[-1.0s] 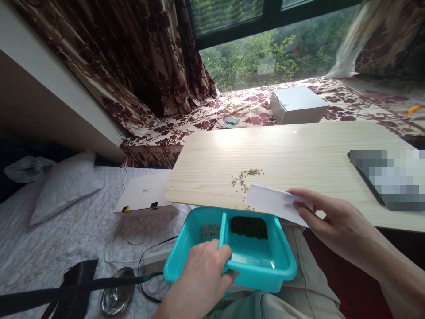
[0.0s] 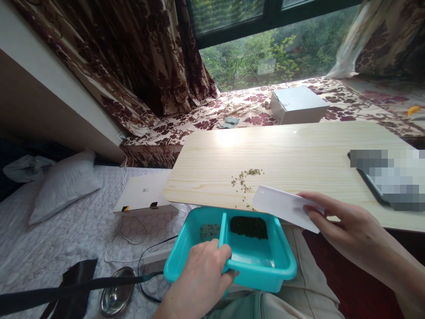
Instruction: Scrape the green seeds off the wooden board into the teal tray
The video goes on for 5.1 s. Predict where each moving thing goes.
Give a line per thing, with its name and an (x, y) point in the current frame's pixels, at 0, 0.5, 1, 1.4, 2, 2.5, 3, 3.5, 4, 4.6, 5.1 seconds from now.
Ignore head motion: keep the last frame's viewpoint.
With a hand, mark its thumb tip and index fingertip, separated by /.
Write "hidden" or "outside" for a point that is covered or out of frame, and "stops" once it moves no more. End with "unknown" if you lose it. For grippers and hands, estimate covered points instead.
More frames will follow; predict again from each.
teal two-compartment tray: (230, 248) (230, 248) (228, 248) (227, 247) (224, 247) (220, 247) (266, 259) (274, 260) (249, 255) (221, 250) (221, 250)
white plastic scraper: (286, 207) (283, 204) (285, 208) (280, 204) (270, 199) (261, 215) (284, 197) (276, 202) (278, 195) (277, 201) (276, 185)
left hand: (228, 269)/(225, 268) (228, 269)/(225, 267) (226, 269)/(223, 268) (226, 268)/(223, 267) (222, 268)/(220, 267) (220, 269)/(218, 266) (267, 288)/(259, 279) (276, 283)/(267, 275) (246, 284)/(241, 278) (218, 273)/(217, 270) (218, 273)/(217, 269)
right hand: (303, 205)/(290, 198) (302, 203)/(290, 195) (304, 208)/(289, 200) (299, 203)/(286, 197) (287, 197)/(274, 192) (281, 208)/(268, 203) (303, 195)/(293, 187) (291, 200)/(281, 192) (296, 193)/(284, 185) (295, 200)/(283, 194) (292, 184)/(281, 176)

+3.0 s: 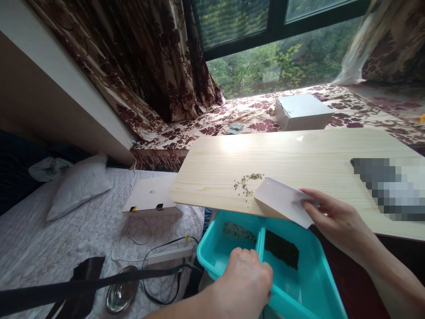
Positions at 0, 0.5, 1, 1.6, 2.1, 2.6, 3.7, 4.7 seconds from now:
teal two-compartment tray: (267, 263) (275, 264) (250, 258) (223, 252) stops
white plastic scraper: (286, 201) (277, 206) (278, 199) (278, 205) (277, 190) (277, 193) (280, 199) (274, 203)
left hand: (268, 292)/(260, 283) (276, 287)/(268, 279) (246, 285)/(241, 280) (220, 274)/(218, 271) (219, 274)/(218, 270) (220, 273)/(219, 270) stops
right hand: (303, 200)/(294, 192) (291, 204)/(282, 197) (296, 197)/(285, 190) (295, 204)/(284, 199) (292, 188)/(282, 181) (292, 191)/(283, 186) (296, 197)/(285, 192) (289, 200)/(278, 195)

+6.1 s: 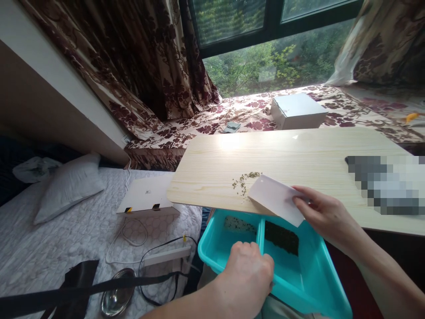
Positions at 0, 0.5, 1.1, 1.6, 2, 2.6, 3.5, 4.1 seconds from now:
teal two-compartment tray: (268, 260) (253, 255) (222, 246) (223, 247) (225, 248) (225, 249) (224, 249) (221, 248)
white plastic scraper: (278, 198) (275, 189) (255, 181) (264, 197) (270, 203) (275, 205) (274, 205) (267, 205)
left hand: (265, 277)/(263, 275) (248, 282)/(244, 273) (219, 268)/(218, 264) (221, 269)/(219, 265) (222, 271)/(221, 268) (223, 269)/(220, 267) (221, 269)/(219, 268) (219, 268)/(217, 266)
right hand: (295, 196)/(286, 190) (290, 192)/(280, 185) (274, 181)/(263, 179) (290, 196)/(276, 195) (293, 200)/(279, 199) (297, 201)/(285, 198) (294, 204)/(282, 200) (281, 202)/(270, 200)

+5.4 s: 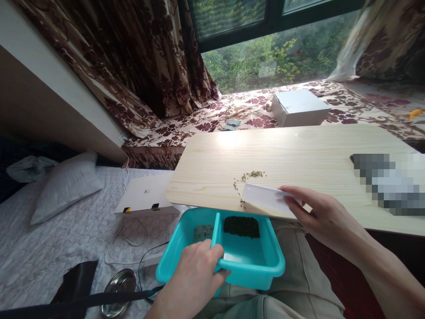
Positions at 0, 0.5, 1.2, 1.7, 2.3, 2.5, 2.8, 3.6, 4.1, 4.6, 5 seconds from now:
teal two-compartment tray: (220, 248) (220, 248) (219, 248) (219, 248) (219, 248) (219, 248) (219, 248) (219, 248) (216, 247) (228, 250) (235, 253)
white plastic scraper: (270, 198) (272, 198) (270, 200) (273, 198) (269, 201) (272, 197) (267, 197) (266, 197) (260, 197) (286, 195) (286, 197)
left hand: (220, 269)/(218, 266) (219, 269)/(218, 266) (219, 270)/(217, 267) (219, 268)/(217, 265) (219, 268)/(217, 267) (218, 269)/(217, 266) (218, 268)/(217, 266) (218, 268)/(217, 266) (216, 268)/(214, 264) (226, 272)/(223, 269) (233, 276)/(229, 271)
right hand: (288, 196)/(276, 192) (289, 197)/(277, 193) (287, 196)/(275, 193) (288, 196)/(276, 192) (285, 197)/(273, 194) (286, 196)/(275, 192) (282, 195)/(270, 190) (282, 195)/(270, 189) (274, 197)/(263, 192) (303, 193)/(293, 187) (303, 194)/(292, 188)

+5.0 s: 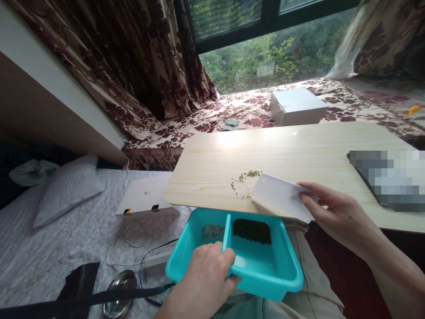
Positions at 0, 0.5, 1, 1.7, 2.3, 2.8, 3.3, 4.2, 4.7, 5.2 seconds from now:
teal two-compartment tray: (234, 253) (230, 251) (227, 249) (224, 248) (222, 247) (221, 246) (216, 245) (218, 246) (218, 245) (240, 249)
white plastic scraper: (283, 196) (277, 196) (280, 202) (272, 203) (271, 200) (265, 198) (258, 208) (265, 197) (262, 200) (277, 190)
left hand: (231, 276)/(228, 271) (227, 272)/(225, 270) (226, 271)/(223, 266) (222, 267)/(221, 265) (222, 265)/(220, 262) (220, 266)/(219, 262) (217, 265)/(215, 261) (218, 265)/(217, 261) (217, 265)/(216, 261) (237, 271)/(235, 268)
right hand: (298, 193)/(289, 187) (293, 193)/(282, 188) (298, 199)/(287, 194) (289, 200)/(278, 195) (287, 197)/(277, 193) (279, 195)/(269, 191) (274, 199)/(262, 197) (279, 193)/(268, 189) (277, 196)/(266, 192) (293, 188)/(285, 183)

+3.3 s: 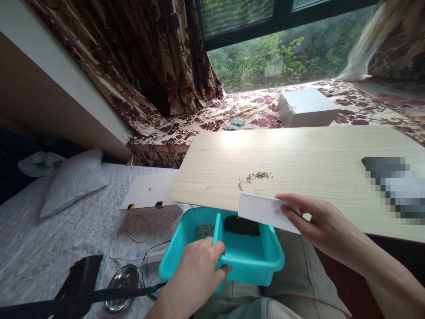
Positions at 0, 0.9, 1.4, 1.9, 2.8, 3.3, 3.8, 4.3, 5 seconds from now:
teal two-compartment tray: (222, 245) (224, 246) (223, 246) (246, 251) (229, 248) (236, 247) (244, 254) (237, 246) (253, 251)
white plastic scraper: (268, 211) (275, 200) (273, 203) (287, 193) (275, 194) (272, 198) (276, 171) (263, 176) (282, 192)
green seeds: (255, 178) (255, 178) (255, 178) (255, 178) (255, 178) (255, 178) (255, 178) (247, 182) (266, 200)
left hand: (222, 266)/(221, 262) (223, 266)/(222, 262) (223, 266)/(221, 262) (242, 273)/(241, 271) (227, 272)/(224, 268) (236, 274)/(233, 269) (241, 287)/(237, 274) (234, 277)/(231, 265) (259, 282)/(250, 265)
right hand: (286, 203)/(272, 199) (292, 197)/(279, 191) (289, 199)/(276, 194) (305, 192)/(296, 186) (291, 192)/(281, 186) (288, 194)/(279, 189) (297, 176)/(287, 172) (288, 179)/(275, 179) (317, 200)/(298, 195)

